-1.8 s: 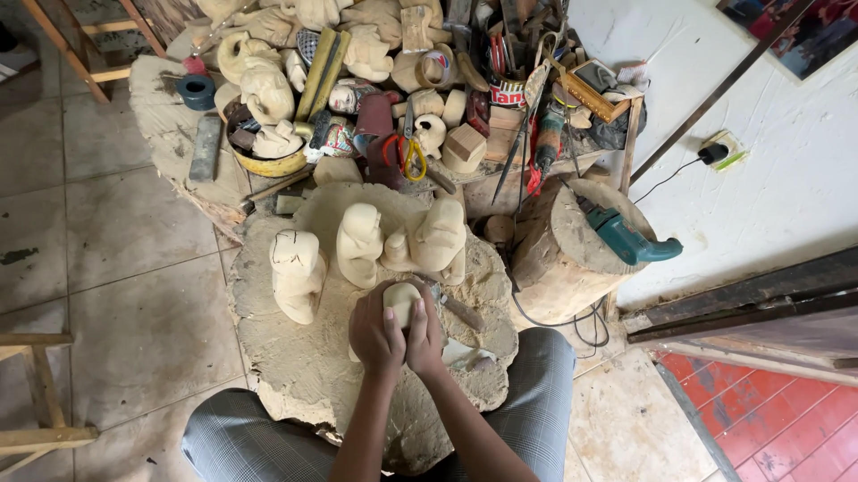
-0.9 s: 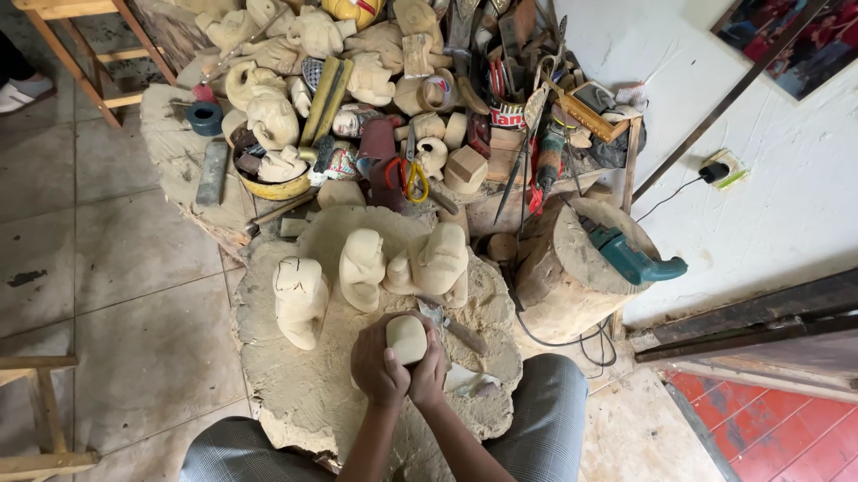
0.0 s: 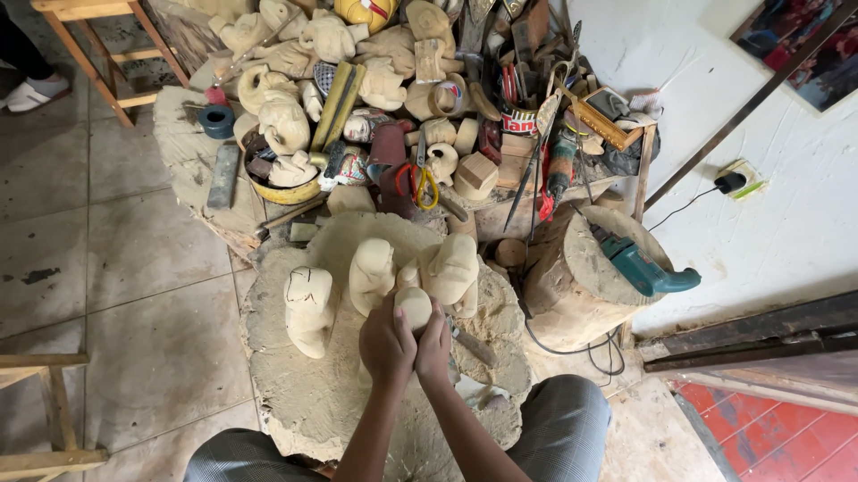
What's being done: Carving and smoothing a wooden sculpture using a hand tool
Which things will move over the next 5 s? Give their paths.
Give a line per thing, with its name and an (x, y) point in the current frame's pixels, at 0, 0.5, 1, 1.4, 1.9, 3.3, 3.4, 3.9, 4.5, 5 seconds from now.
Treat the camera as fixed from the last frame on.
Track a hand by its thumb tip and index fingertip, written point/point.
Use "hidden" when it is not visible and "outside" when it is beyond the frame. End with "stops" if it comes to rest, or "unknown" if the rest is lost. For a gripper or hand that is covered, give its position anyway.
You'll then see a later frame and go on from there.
pale wooden figurine with a plain blocky head: (412, 311) (414, 306) (413, 314) (413, 341) (416, 353) (391, 336) (390, 335) (396, 353) (416, 340) (408, 337)
narrow sandpaper strip with pale backing: (469, 388) (469, 388) (469, 388) (469, 388) (469, 388) hidden hidden (449, 319) (434, 320) (422, 298)
wide worn brown sandpaper piece: (446, 325) (446, 325) (446, 325) (446, 325) (446, 325) (457, 324) (454, 324) (459, 326) stops
left hand: (396, 311)/(398, 292) (394, 307)/(400, 290) (391, 316)/(398, 293) (388, 349)/(403, 315) (398, 363)/(404, 329) (423, 331)/(378, 312) (422, 329)/(377, 311) (392, 311)/(406, 323) (403, 321)/(418, 317) (408, 328)/(417, 324)
right hand: (440, 309)/(417, 299) (442, 309)/(419, 296) (441, 313)/(417, 302) (444, 336)/(413, 322) (441, 350)/(419, 332) (459, 321)/(467, 312) (459, 326)/(465, 321) (451, 327)/(449, 328) (421, 337)/(427, 306) (421, 311)/(414, 294)

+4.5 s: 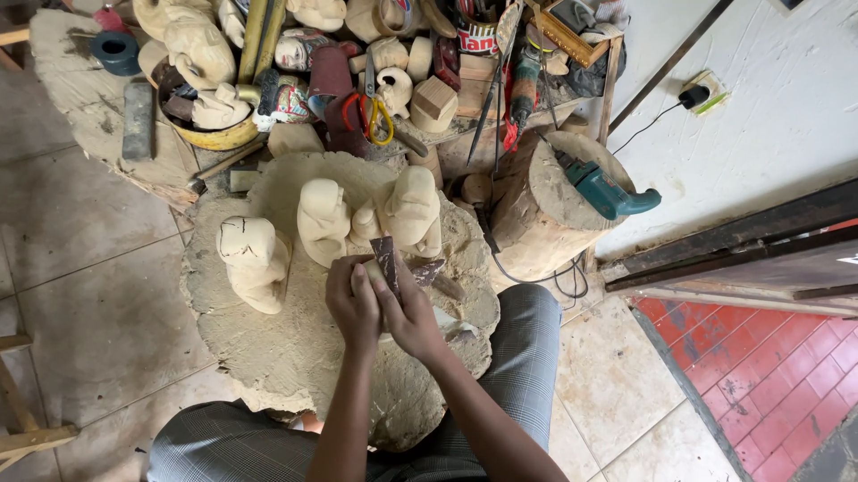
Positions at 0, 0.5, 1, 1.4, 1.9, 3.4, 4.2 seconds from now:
pale wooden figurine with a plain blocky head: (371, 284) (363, 282) (364, 280) (361, 278) (366, 280) (362, 282) (360, 300)
narrow sandpaper strip with pale backing: (385, 261) (371, 239) (374, 237) (370, 237) (384, 253) (362, 238) hidden
left hand: (354, 265)/(371, 260) (360, 272)/(372, 268) (358, 270)/(371, 265) (353, 273)/(368, 269) (354, 274)/(369, 268) (349, 274)/(370, 268) (317, 273)/(344, 269)
right hand: (374, 281)/(378, 247) (371, 253)/(364, 236) (371, 254)/(368, 243) (365, 252)/(364, 242) (376, 277)/(379, 253) (366, 254)/(363, 233) (420, 291)/(409, 273)

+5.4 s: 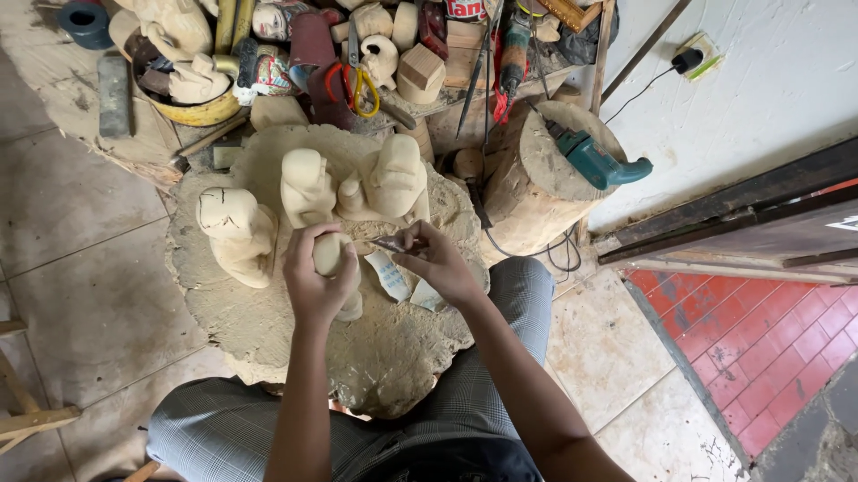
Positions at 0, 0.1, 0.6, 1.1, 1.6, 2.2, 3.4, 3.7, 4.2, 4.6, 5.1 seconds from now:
pale wooden figurine with a plain blocky head: (334, 265) (332, 264) (333, 266) (321, 272) (328, 268) (317, 244) (316, 251) (310, 240) (315, 242) (313, 241) (325, 258)
wide worn brown sandpaper piece: (390, 244) (381, 242) (351, 229) (366, 234) (338, 240) (353, 240) (327, 216) (345, 228) (333, 220) (343, 229) (378, 238)
left hand: (349, 247)/(338, 229) (342, 248)/(336, 231) (321, 237)/(330, 230) (350, 220)/(350, 221) (312, 242)/(331, 231) (310, 245)/(331, 237) (311, 250)/(326, 240) (306, 245)/(328, 235) (309, 250)/(331, 244) (307, 247)/(330, 238) (265, 236)/(275, 208)
right hand: (394, 258)/(408, 249) (390, 247)/(397, 244) (350, 248)/(361, 239) (365, 233)/(361, 225) (342, 259)/(329, 235) (341, 247)/(329, 217) (312, 216)/(298, 203) (330, 230)/(311, 202) (314, 216)/(302, 204) (325, 230)/(313, 204) (370, 239)/(383, 207)

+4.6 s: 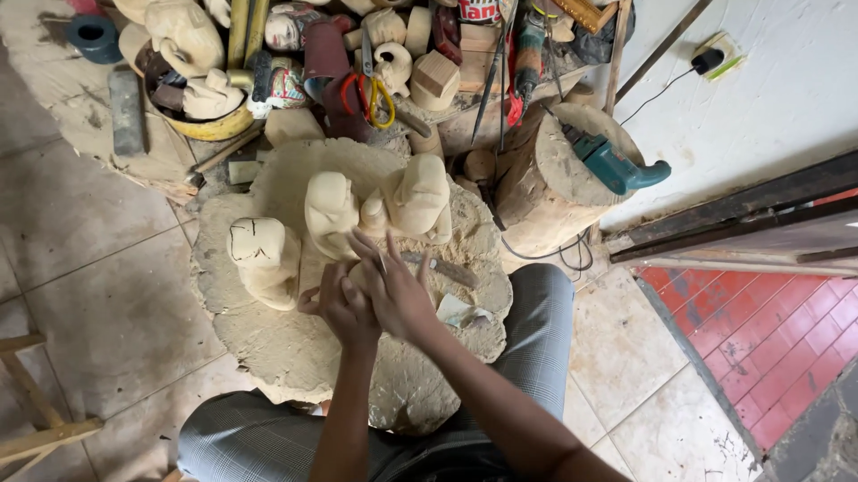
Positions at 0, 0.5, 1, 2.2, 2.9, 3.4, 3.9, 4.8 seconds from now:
pale wooden figurine with a plain blocky head: (358, 283) (388, 314) stops
wide worn brown sandpaper piece: (379, 261) (415, 269) hidden hidden hidden (437, 298) stops
left hand: (342, 278)/(362, 265) (304, 273)/(312, 243) (341, 267)/(335, 227) (510, 336)/(474, 269) (505, 328)/(473, 265) (503, 340)/(488, 283) (450, 291)/(417, 250) (424, 264)/(426, 257)
right hand: (363, 264)/(348, 236) (408, 272)/(416, 235) (436, 243)/(387, 225) (517, 258)/(445, 211) (522, 273)/(447, 224) (525, 258)/(452, 218) (471, 259)/(445, 230) (493, 262)/(433, 229)

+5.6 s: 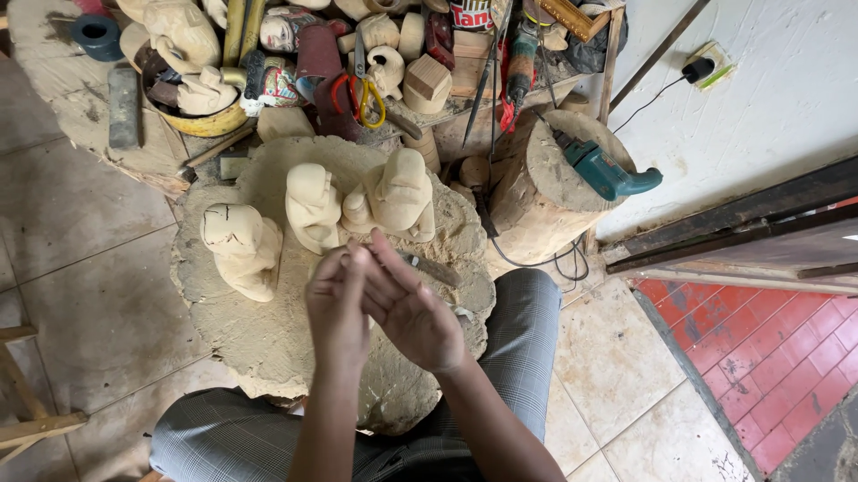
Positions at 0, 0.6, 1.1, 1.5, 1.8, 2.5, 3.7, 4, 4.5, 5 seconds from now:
pale wooden figurine with a plain blocky head: (327, 289) (327, 289) (348, 290) (350, 289) (349, 280) (327, 271) (328, 264) (334, 263) stops
wide worn brown sandpaper piece: (383, 279) (383, 279) (385, 280) (390, 272) (352, 243) (319, 233) (320, 221) (345, 249) (342, 236) (337, 230)
left hand: (354, 252)/(363, 252) (309, 280)/(299, 203) (348, 268)/(347, 239) (317, 264)/(340, 251) (321, 265)/(338, 252) (323, 270)/(331, 256) (311, 265)/(335, 253) (324, 265)/(337, 252) stops
right hand: (423, 288)/(377, 236) (379, 363)/(341, 303) (378, 290)/(385, 275) (390, 270)/(395, 277) (361, 258)/(356, 244) (338, 257)/(321, 235) (330, 235)/(322, 249) (353, 265)/(335, 236) (352, 253)/(330, 228) (341, 247)/(327, 224)

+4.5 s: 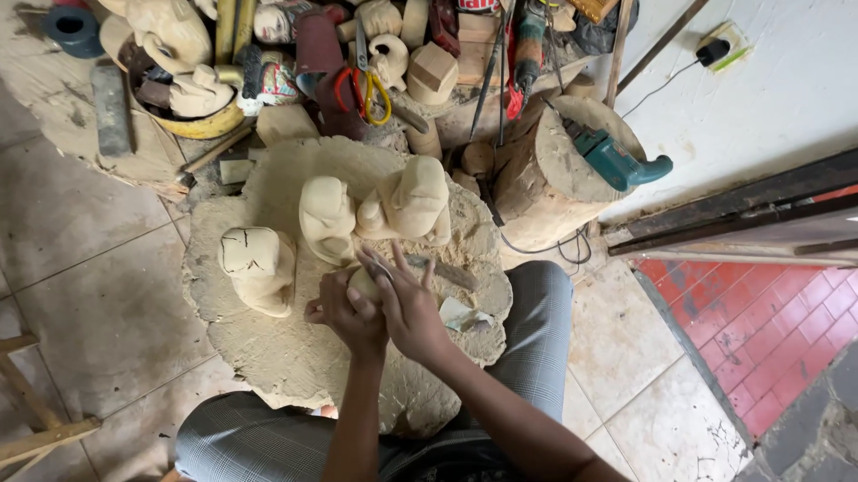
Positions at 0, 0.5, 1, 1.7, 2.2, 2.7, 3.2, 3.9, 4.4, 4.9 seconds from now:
pale wooden figurine with a plain blocky head: (365, 285) (364, 288) (365, 287) (368, 288) (367, 292) (368, 287) (369, 288) (371, 298) (374, 298) (378, 306)
wide worn brown sandpaper piece: (375, 266) (369, 258) (363, 249) (393, 278) (390, 282) (384, 263) (369, 249) (440, 278) (445, 275) (433, 258)
left hand: (351, 292)/(361, 273) (353, 289)/(363, 272) (348, 293)/(363, 271) (350, 291)/(362, 272) (351, 291)/(365, 269) (352, 289)/(363, 270) (352, 291)/(365, 272) (384, 298)/(364, 259) (374, 273)/(382, 266) (347, 280)/(374, 269)
right hand: (382, 279)/(358, 252) (370, 272)/(353, 247) (360, 245)/(340, 263) (393, 287)/(374, 259) (395, 290)/(374, 261) (386, 270)/(364, 246) (378, 257)/(358, 241) (446, 287)/(439, 292) (452, 282)/(455, 275) (418, 318)/(412, 289)

